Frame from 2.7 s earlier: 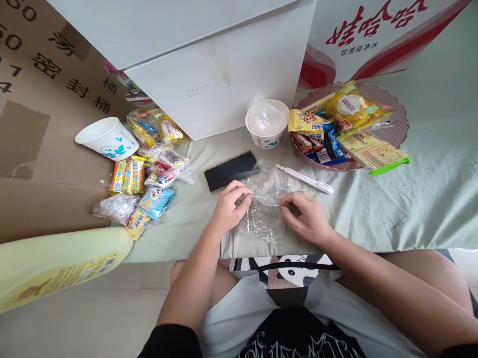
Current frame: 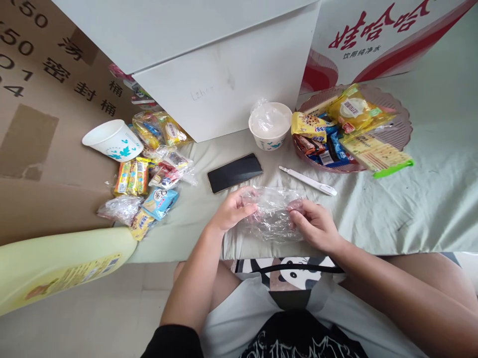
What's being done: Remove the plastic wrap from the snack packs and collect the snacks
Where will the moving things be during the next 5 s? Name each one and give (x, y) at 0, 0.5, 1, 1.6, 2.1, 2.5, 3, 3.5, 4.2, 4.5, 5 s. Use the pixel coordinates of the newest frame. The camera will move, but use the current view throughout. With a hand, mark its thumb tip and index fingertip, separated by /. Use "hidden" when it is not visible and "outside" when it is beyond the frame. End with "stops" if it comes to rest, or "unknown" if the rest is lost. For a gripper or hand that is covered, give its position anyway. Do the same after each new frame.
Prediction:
clear plastic wrap: (270, 213) (270, 215) (270, 215) (272, 217) (274, 217) (275, 219) (269, 211) (271, 214) (270, 204) (290, 216) (272, 121)
left hand: (260, 205)/(257, 198) (258, 201)/(251, 198) (261, 203)/(252, 202) (263, 202)/(257, 205) (266, 205)/(261, 210) (267, 207)/(263, 210) (259, 195)/(255, 199) (257, 208)/(255, 201) (254, 202)/(250, 195) (289, 218)/(283, 201) (267, 127)/(269, 126)
right hand: (289, 212)/(288, 220) (287, 211)/(287, 219) (288, 211)/(287, 219) (285, 214)/(289, 226) (285, 217)/(280, 220) (284, 220)/(277, 221) (285, 210)/(291, 221) (288, 204)/(291, 208) (286, 213)/(293, 209) (299, 230)/(307, 232) (313, 201)/(308, 204)

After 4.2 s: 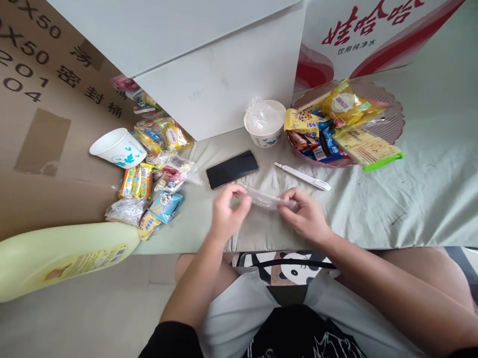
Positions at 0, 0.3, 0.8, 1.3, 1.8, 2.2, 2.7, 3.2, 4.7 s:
clear plastic wrap: (263, 198) (279, 208) (267, 118) hidden hidden hidden hidden hidden hidden
clear plastic wrap: (166, 206) (166, 206) hidden hidden hidden (171, 203) (239, 179) (242, 173) (268, 188)
light blue Q snack pack: (166, 206) (166, 206) hidden hidden hidden (171, 203) (239, 181) (241, 174) (265, 182)
left hand: (247, 196)/(244, 190) (278, 210)/(276, 195) (262, 125)/(264, 123) unknown
right hand: (278, 206)/(285, 202) (285, 220)/(294, 223) (301, 194)/(297, 197) (306, 188)/(300, 191) (282, 203)/(284, 196) (280, 205)/(281, 199) (291, 197)/(280, 193) (286, 201)/(270, 198) (288, 199)/(282, 203)

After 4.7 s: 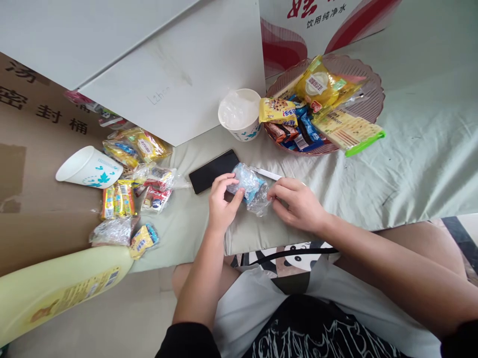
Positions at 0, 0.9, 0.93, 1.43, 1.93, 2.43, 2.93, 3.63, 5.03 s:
clear plastic wrap: (251, 189) (253, 190) (253, 190) (247, 189) (231, 196) (233, 198) (241, 200) (245, 205) (235, 214)
light blue Q snack pack: (247, 184) (250, 185) (250, 185) (247, 187) (231, 196) (233, 198) (235, 200) (242, 209) (247, 214)
white craft knife: (271, 175) (271, 175) (271, 175) (271, 175) (271, 175) (277, 168) (282, 162) (281, 167) (281, 167)
left hand: (242, 188)/(239, 183) (238, 187)/(240, 188) (238, 187)/(240, 188) (220, 184)/(220, 189) (201, 187)/(191, 180) (203, 191)/(194, 179) (214, 194)/(217, 195) (226, 192)/(224, 202) (215, 197)/(213, 213)
right hand: (275, 198)/(268, 202) (273, 201)/(266, 204) (273, 201)/(266, 204) (276, 198)/(268, 202) (270, 198)/(270, 189) (272, 195)/(267, 187) (269, 195)/(265, 195) (265, 212)/(258, 208) (260, 220)/(256, 202)

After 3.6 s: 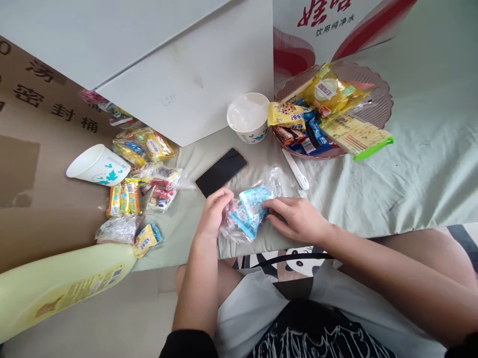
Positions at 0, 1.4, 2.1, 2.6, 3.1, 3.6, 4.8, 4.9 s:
clear plastic wrap: (252, 207) (243, 215) (250, 215) (253, 214) (257, 217) (251, 207) (234, 192) (240, 195)
light blue Q snack pack: (249, 210) (255, 215) (260, 217) (258, 218) (260, 219) (264, 210) (269, 203) (269, 203)
dark blue fish tofu snack pack: hidden (257, 196) (260, 200) (259, 201) (259, 200) (265, 185) (268, 175) (267, 175)
left hand: (234, 193)/(231, 203) (225, 196)/(221, 213) (234, 199)/(228, 215) (234, 199)/(230, 214) (255, 211)/(249, 214) (235, 206)/(236, 209) (210, 196)/(207, 207) (220, 198)/(217, 207)
right hand: (271, 214)/(264, 210) (267, 222)/(262, 204) (266, 224)/(263, 203) (265, 222)/(263, 204) (266, 218)/(263, 205) (274, 199)/(267, 191) (272, 186)/(277, 193) (273, 185)/(278, 193)

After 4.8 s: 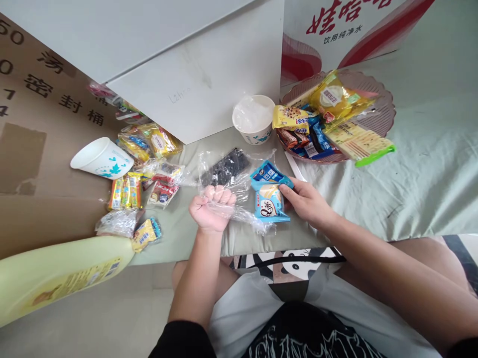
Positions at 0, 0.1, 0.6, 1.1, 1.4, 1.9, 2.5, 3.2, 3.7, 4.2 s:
clear plastic wrap: (235, 191) (241, 194) (253, 197) (251, 201) (250, 199) (246, 199) (238, 192) (257, 195) (243, 186) (238, 196)
light blue Q snack pack: (270, 203) (270, 203) (271, 201) (264, 205) (264, 208) (265, 207) (268, 204) (277, 205) (272, 200) (278, 208)
dark blue fish tofu snack pack: (270, 176) (269, 175) (274, 171) (271, 181) (274, 186) (271, 181) (272, 180) (284, 173) (281, 178) (288, 187)
left hand: (212, 193)/(207, 205) (222, 196)/(217, 205) (259, 200)/(257, 204) (257, 196)/(255, 200) (256, 197)/(255, 200) (245, 188)/(243, 190) (232, 183)/(231, 188) (262, 210)/(259, 198) (237, 184)/(233, 189) (221, 185)/(217, 197)
right hand: (274, 186)/(278, 194) (274, 186)/(279, 194) (282, 184)/(278, 172) (279, 194)/(272, 177) (270, 200)/(269, 183) (274, 192)/(266, 184) (278, 188)/(268, 179) (289, 180)/(280, 170) (285, 187)/(280, 179) (291, 193)/(286, 187)

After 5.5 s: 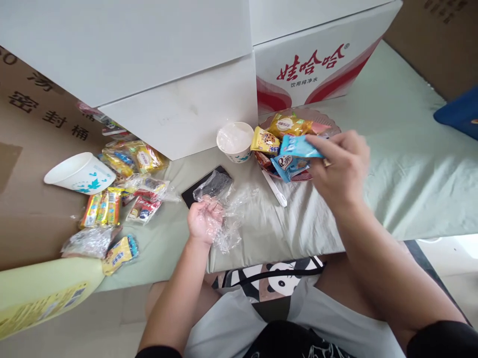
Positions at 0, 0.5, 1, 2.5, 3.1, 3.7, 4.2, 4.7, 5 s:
clear plastic wrap: (222, 207) (222, 206) (222, 208) (241, 223) (233, 220) (233, 222) (235, 216) (239, 213) (237, 211)
light blue Q snack pack: (285, 164) (295, 161) stops
dark blue fish tofu snack pack: (301, 147) (353, 139) (322, 150) stops
left hand: (208, 203)/(202, 209) (208, 203)/(202, 209) (209, 204)/(203, 210) (206, 197)/(205, 194) (201, 198)/(193, 195) (203, 198)/(196, 196) (202, 196)/(191, 196) (215, 200)/(211, 190) (213, 206)/(205, 184)
right hand: (316, 152)/(304, 141) (349, 151)/(370, 120) (368, 144)/(351, 151) (280, 197)/(283, 186) (275, 218)/(270, 225) (266, 214)/(254, 211) (264, 210)/(258, 186) (267, 206)/(269, 177) (269, 205)/(279, 172)

